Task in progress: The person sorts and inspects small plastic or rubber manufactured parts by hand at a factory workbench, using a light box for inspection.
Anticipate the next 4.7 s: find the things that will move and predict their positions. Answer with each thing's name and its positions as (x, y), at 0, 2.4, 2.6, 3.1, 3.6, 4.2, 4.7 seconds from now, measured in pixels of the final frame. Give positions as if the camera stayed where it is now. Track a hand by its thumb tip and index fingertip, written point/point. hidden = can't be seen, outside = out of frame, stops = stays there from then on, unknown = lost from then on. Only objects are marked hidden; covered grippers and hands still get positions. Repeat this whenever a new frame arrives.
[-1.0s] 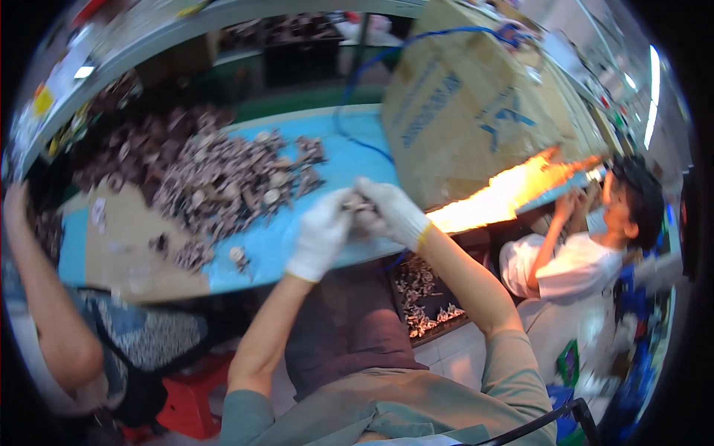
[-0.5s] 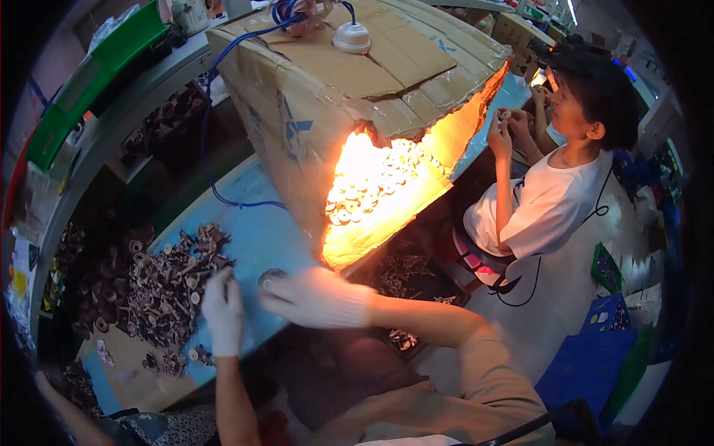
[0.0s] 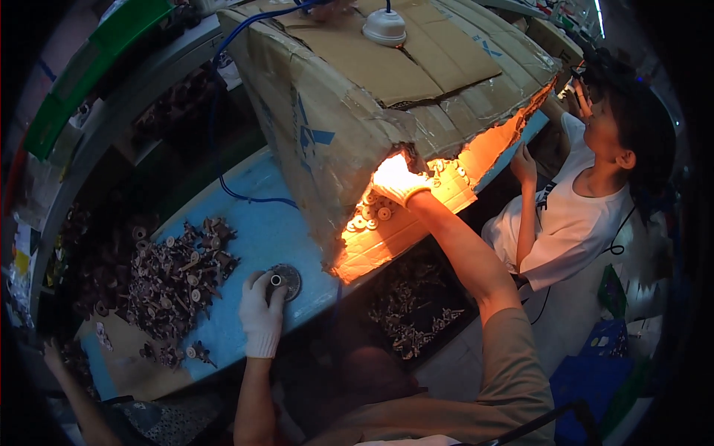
small brown plastic figurine: hidden hidden hidden hidden (436, 310) (287, 283) (295, 249)
left hand: (279, 290)/(267, 276) (273, 270)/(287, 264) (281, 272)/(279, 259) (276, 257)/(280, 257) (283, 265)/(287, 257) (298, 272)/(297, 255) (296, 271)/(298, 259)
right hand: (358, 184)/(377, 176) (296, 275)/(285, 266) (305, 288)/(286, 270) (452, 313)/(453, 304) (429, 308)/(427, 301) (280, 272)/(270, 276) (287, 259)/(300, 241)

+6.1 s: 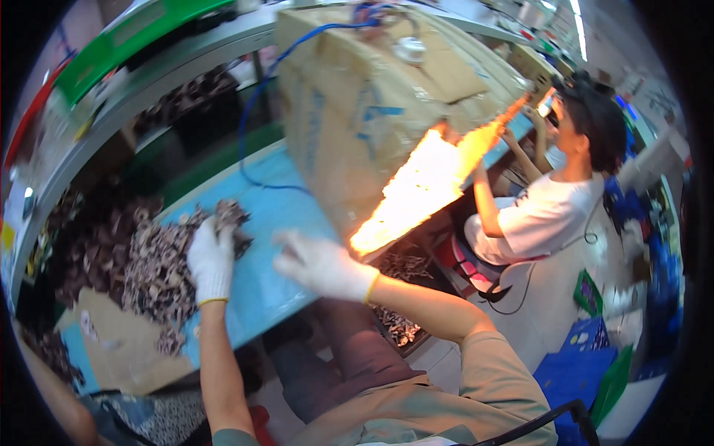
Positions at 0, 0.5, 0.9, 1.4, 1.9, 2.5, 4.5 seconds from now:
small brown plastic figurine: hidden hidden hidden hidden hidden (431, 306) (234, 237)
left hand: (224, 228)/(216, 221) (278, 255)/(275, 248) (273, 258)/(269, 250) (288, 246)/(301, 250) (298, 235)/(299, 235) (304, 245)/(310, 249) (233, 248)/(225, 232)
right hand: (284, 263)/(282, 239) (409, 171)/(417, 172) (400, 166)/(401, 163) (308, 255)/(301, 242) (421, 306)/(424, 299) (433, 302)/(427, 297) (254, 259)/(258, 237)

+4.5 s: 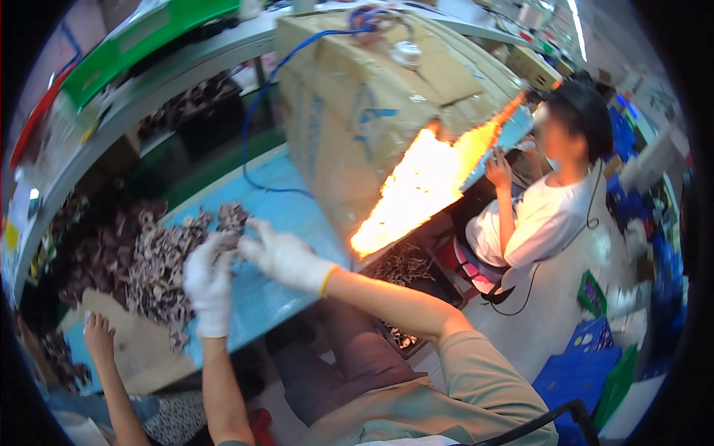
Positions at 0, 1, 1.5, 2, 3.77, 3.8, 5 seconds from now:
left hand: (230, 253)/(221, 237) (281, 262)/(278, 254) (294, 244)/(299, 243) (291, 245)/(293, 248) (297, 224)/(297, 218) (286, 232)/(287, 225) (299, 294)/(301, 279)
right hand: (250, 263)/(254, 241) (370, 259)/(363, 260) (312, 261)/(309, 245) (411, 299)/(418, 288) (313, 238)/(315, 229) (303, 240)/(307, 230) (303, 270)/(311, 249)

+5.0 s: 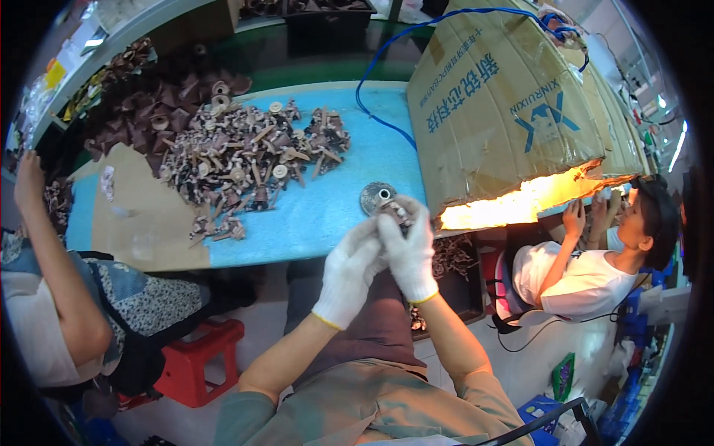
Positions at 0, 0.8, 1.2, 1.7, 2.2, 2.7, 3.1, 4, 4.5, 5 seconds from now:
small brown plastic figurine: (398, 214) hidden hidden (371, 206) (326, 216) (419, 295) hidden hidden hidden hidden
left hand: (370, 235)/(374, 221) (386, 174)/(388, 165) (389, 176)/(397, 178) (351, 192)/(377, 204) (309, 226)/(306, 205) (272, 201)/(268, 185) (320, 200)/(326, 191) (324, 200)/(330, 191) (371, 187)/(378, 188) (370, 182)/(368, 182)
right hand: (384, 213)/(399, 196) (391, 199)/(401, 189) (397, 207)/(401, 205) (369, 183)/(379, 182) (329, 188)/(324, 208) (421, 290)/(420, 289) (493, 200)/(493, 192) (494, 179)/(497, 178) (386, 203)/(382, 193) (433, 287)/(434, 282)

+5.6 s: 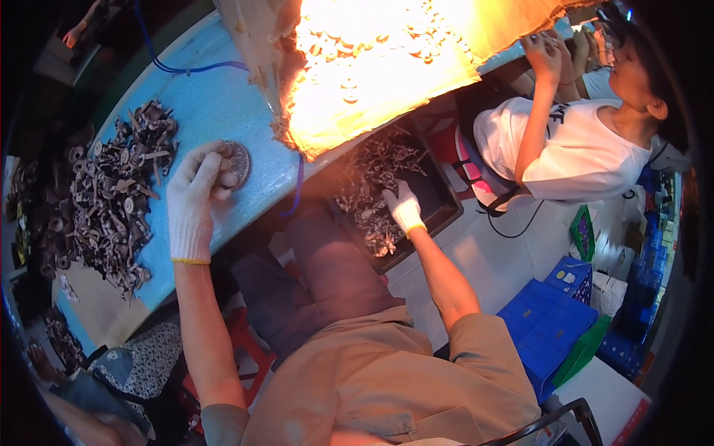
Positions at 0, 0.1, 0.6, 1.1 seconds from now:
small brown plastic figurine: (389, 184) (398, 184) (310, 238) (245, 125)
left hand: (214, 152)/(223, 146) (211, 146)/(220, 140) (294, 242)/(299, 219) (233, 161)/(215, 137)
right hand: (384, 190)/(397, 180) (396, 190)/(404, 183) (319, 251)/(308, 255) (231, 141)/(253, 120)

